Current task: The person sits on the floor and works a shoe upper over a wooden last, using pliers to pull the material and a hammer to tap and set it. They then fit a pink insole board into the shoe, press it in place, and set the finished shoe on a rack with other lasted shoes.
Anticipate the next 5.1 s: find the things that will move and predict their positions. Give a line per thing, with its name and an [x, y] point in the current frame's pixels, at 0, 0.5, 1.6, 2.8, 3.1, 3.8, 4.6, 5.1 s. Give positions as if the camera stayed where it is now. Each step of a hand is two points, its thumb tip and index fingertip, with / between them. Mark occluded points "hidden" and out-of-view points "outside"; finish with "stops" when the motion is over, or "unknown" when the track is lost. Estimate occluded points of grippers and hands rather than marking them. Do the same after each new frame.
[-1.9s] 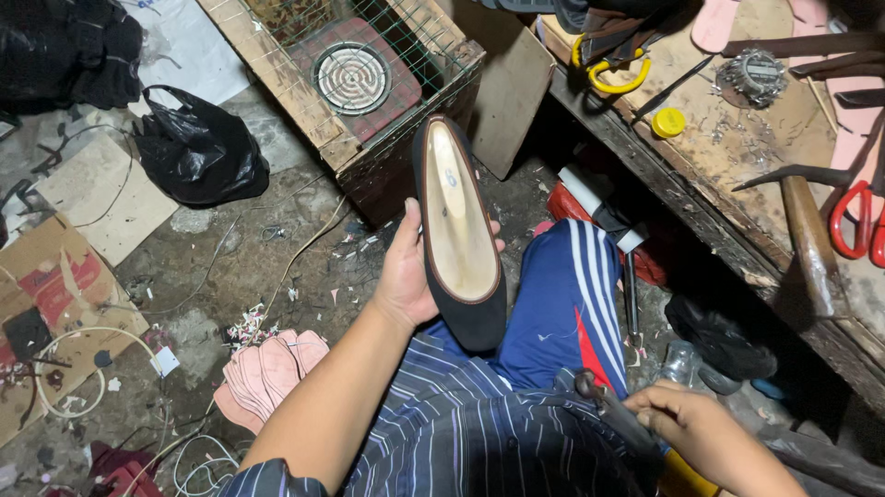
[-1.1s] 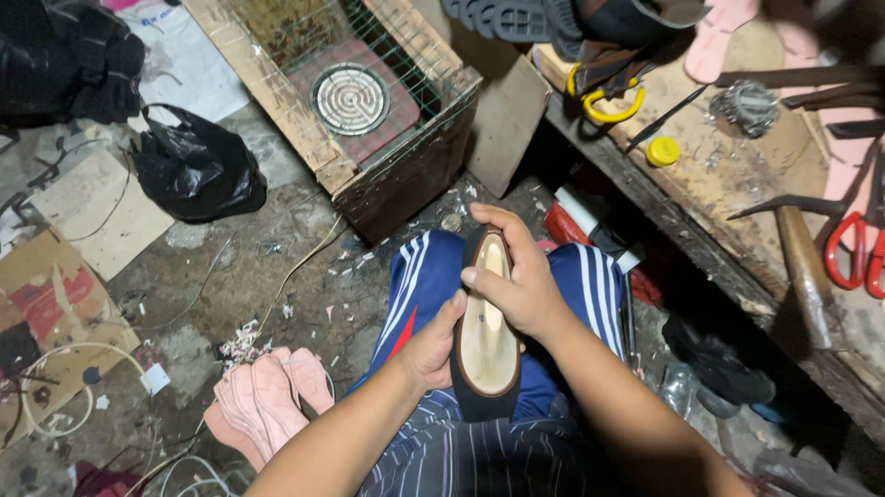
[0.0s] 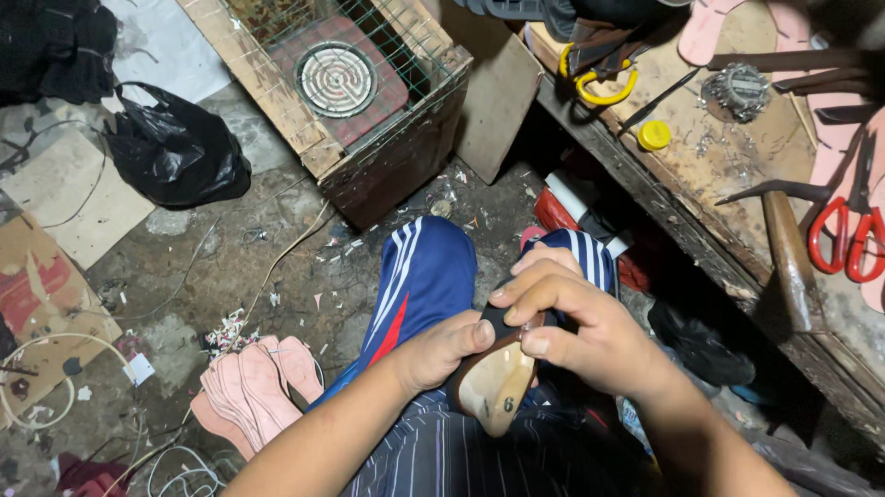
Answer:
black shoe on a last with pink insole: [495, 370] [477, 299] [454, 318] [466, 313] [463, 312] [464, 304] [457, 308] [466, 317]
metal pincers with grey handles: hidden hidden [595, 410] [524, 261] [519, 255] [497, 254] [622, 350] [520, 344]
left hand: [480, 328]/[531, 354] [432, 259]/[478, 261] [431, 210]/[440, 231] [449, 207]/[469, 225] [451, 206]/[467, 226] [448, 204]/[459, 233] [431, 207]/[447, 224] [454, 222]/[468, 239]
right hand: [532, 344]/[518, 316] [513, 310]/[496, 288] [573, 427]/[596, 396] [524, 283]/[532, 272] [522, 277]/[528, 269] [493, 279]/[503, 272] [597, 361]/[615, 346] [554, 393]/[496, 372]

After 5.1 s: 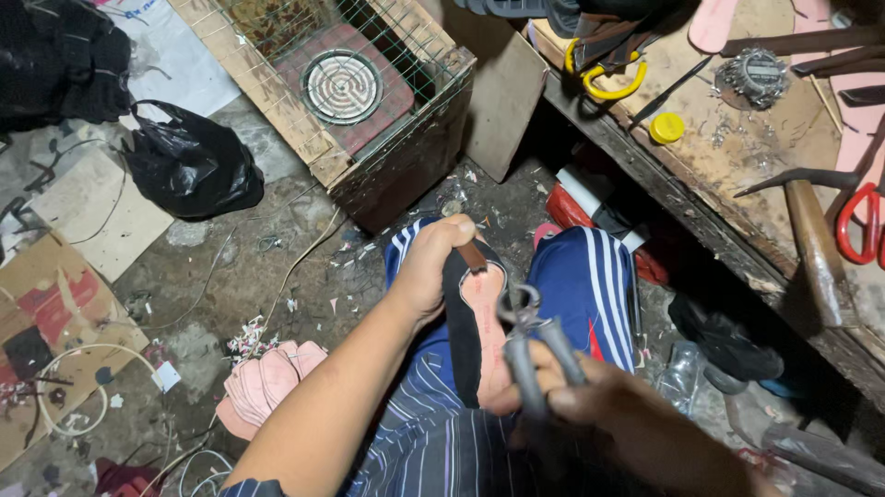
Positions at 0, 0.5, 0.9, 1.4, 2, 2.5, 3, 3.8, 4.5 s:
black shoe on a last with pink insole: [477, 324] [483, 326] [492, 338] [490, 343] [512, 347] [501, 351] [508, 343] [487, 318] [510, 322]
metal pincers with grey handles: [532, 352] [520, 369] [536, 382] [533, 395] [562, 406] [553, 400] [555, 379] [562, 351] [732, 139]
left hand: [462, 229]/[477, 245] [481, 251]/[495, 271] [499, 261]/[507, 282] [503, 268]/[508, 287] [523, 280]/[510, 297] [521, 275]/[509, 292] [522, 267]/[512, 284] [460, 225]/[483, 228] [518, 265]/[504, 224]
right hand: [568, 403]/[509, 381] [552, 410]/[479, 389] [597, 427]/[511, 413] [586, 450]/[505, 423] [593, 446]/[531, 427] [593, 428]/[525, 414] [569, 398]/[535, 374] [569, 377]/[525, 365] [707, 164]/[712, 161]

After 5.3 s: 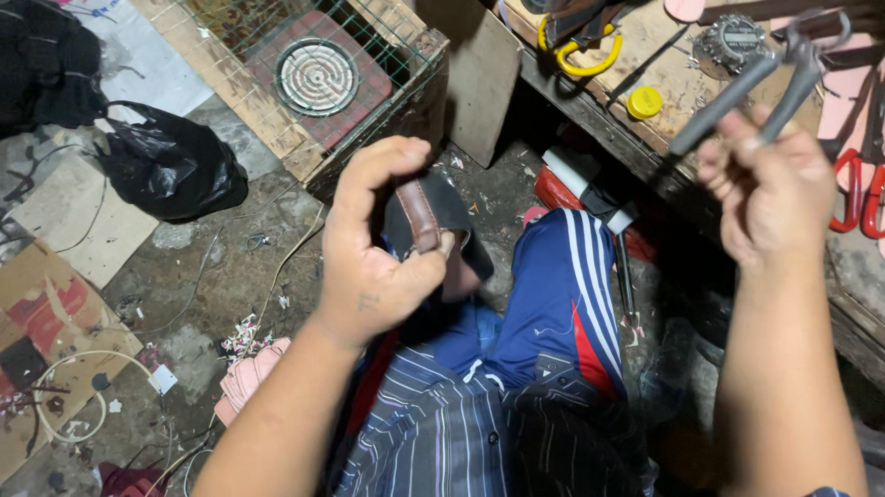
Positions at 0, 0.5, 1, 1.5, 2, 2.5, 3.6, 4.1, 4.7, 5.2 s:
black shoe on a last with pink insole: [436, 242] [450, 246] [482, 267] [442, 285] [412, 227] [439, 242] [381, 263] [379, 270] [422, 310] [436, 331]
metal pincers with grey handles: [767, 90] [653, 215] [557, 318] [507, 289] [501, 272] [507, 280] [454, 300] [458, 331] [503, 351] [513, 310]
left hand: [439, 242]/[416, 180] [468, 283]/[449, 178] [490, 253]/[469, 199] [427, 223]/[427, 233] [377, 148]/[377, 170] [425, 182]/[414, 197] [356, 191]/[359, 203] [357, 214]/[367, 224] [404, 255]/[398, 270] [425, 318]/[411, 269]
right hand: [745, 142]/[754, 116] [633, 261]/[608, 235] [547, 351]/[526, 268] [489, 314]/[491, 274] [499, 294]/[490, 232] [501, 292]/[507, 254] [423, 291]/[426, 300] [435, 362]/[422, 341] [482, 366]/[487, 349] [462, 353]/[475, 300]

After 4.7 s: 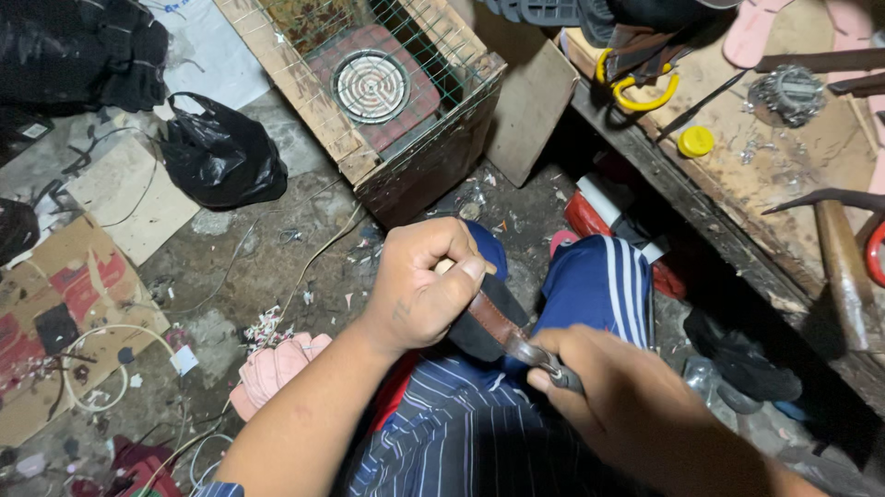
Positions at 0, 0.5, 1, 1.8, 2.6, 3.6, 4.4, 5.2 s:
black shoe on a last with pink insole: [487, 318] [494, 339] [462, 357] [286, 188] [347, 77] [343, 74] [327, 224] [550, 298]
metal pincers with grey handles: [550, 367] [565, 328] [528, 371] [607, 271] [676, 298] [691, 312] [583, 269] [592, 352]
left hand: [476, 264]/[465, 277] [492, 325]/[481, 277] [489, 382]/[454, 338] [309, 231]/[335, 208] [326, 101]/[308, 100] [323, 102]/[300, 98] [335, 233]/[351, 208] [555, 273]/[551, 260]
right hand: [530, 379]/[533, 364] [510, 364]/[529, 315] [501, 385]/[497, 345] [586, 278]/[601, 247] [656, 284]/[676, 286] [663, 302]/[679, 302] [554, 280]/[579, 256] [593, 382]/[586, 332]

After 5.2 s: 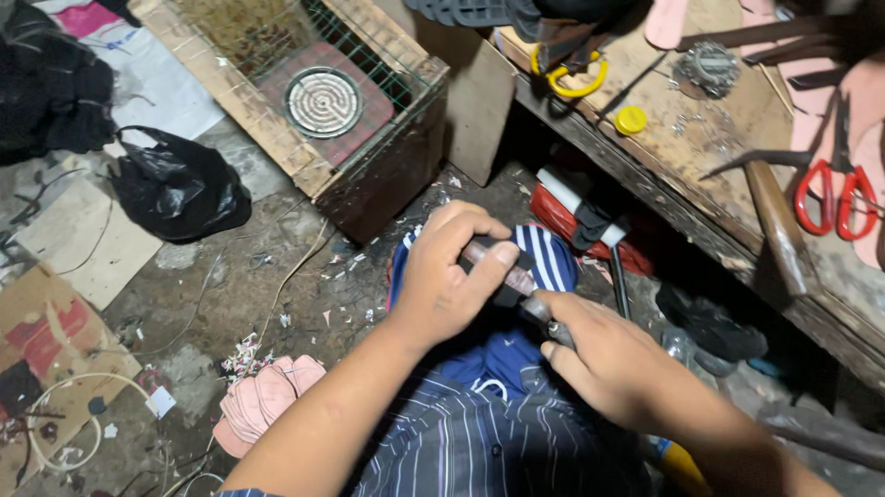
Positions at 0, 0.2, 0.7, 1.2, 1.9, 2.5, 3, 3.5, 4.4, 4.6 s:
black shoe on a last with pink insole: [498, 273] [504, 289] [486, 294] [458, 279] [468, 282] [453, 284] [467, 286] [462, 275] stops
metal pincers with grey handles: [550, 324] [562, 335] [551, 331] [504, 298] [500, 314] [474, 314] [488, 306] [485, 291] [486, 300] [473, 303]
left hand: [498, 248]/[495, 238] [508, 261]/[502, 251] [430, 239]/[429, 244] [484, 306]/[449, 252] [492, 293]/[455, 254] [438, 307]/[435, 259] [463, 318]/[456, 265] [458, 305]/[445, 254] [460, 308]/[467, 271] [447, 305]/[455, 277]
right hand: [554, 352]/[543, 306] [567, 363]/[545, 305] [546, 349]/[559, 326] [514, 314]/[502, 282] [513, 336]/[523, 316] [483, 333]/[477, 295] [499, 337]/[503, 292] [494, 304]/[501, 282] [505, 319]/[510, 304] [499, 313]/[499, 301]

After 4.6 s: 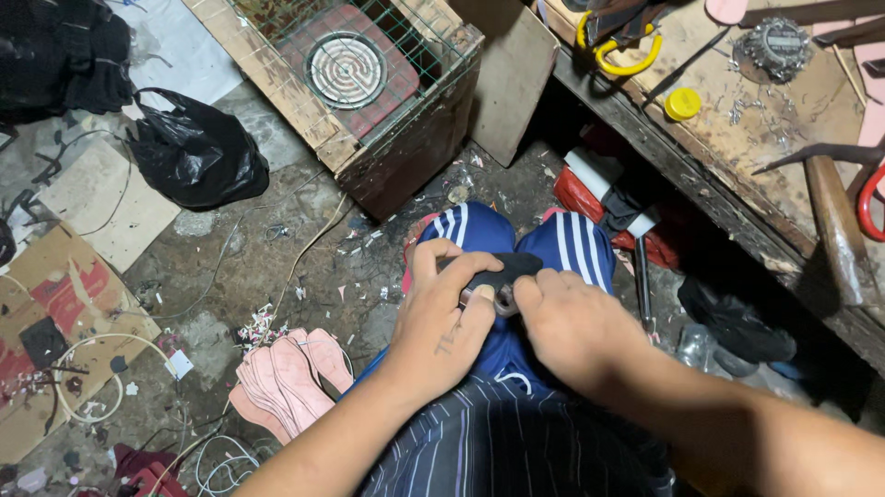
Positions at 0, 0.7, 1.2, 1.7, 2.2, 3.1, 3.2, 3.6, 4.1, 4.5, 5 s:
black shoe on a last with pink insole: [503, 272] [494, 270] [495, 271] [487, 269] [487, 265] [527, 267] [537, 276] [559, 278] [561, 269] stops
metal pincers with grey handles: [509, 300] [494, 303] [489, 299] [493, 337] [491, 301] [554, 341] [570, 353] [615, 357] [615, 357] [615, 357] hidden
wooden-handled hammer: [837, 215] [837, 215] [837, 215] [837, 215] [837, 215] [837, 215] [837, 215] [837, 215] [644, 279] [579, 279] [669, 258]
left hand: [480, 300]/[490, 270] [469, 293]/[479, 263] [462, 292]/[474, 270] [446, 272]/[454, 247] [462, 282]/[465, 257] [440, 259]/[449, 248] [465, 261]/[472, 248] [496, 263]/[488, 244] [511, 296]/[509, 231] [506, 292]/[501, 226] [502, 297]/[495, 232]
right hand: [533, 309]/[533, 297] [508, 312]/[524, 302] [494, 313]/[518, 301] [482, 341]/[473, 319] [491, 321]/[491, 323] [557, 377]/[547, 338] [579, 394]/[563, 343] [786, 250]/[844, 223] [646, 315]/[639, 301] [574, 319]/[595, 309] [585, 311]/[580, 276]

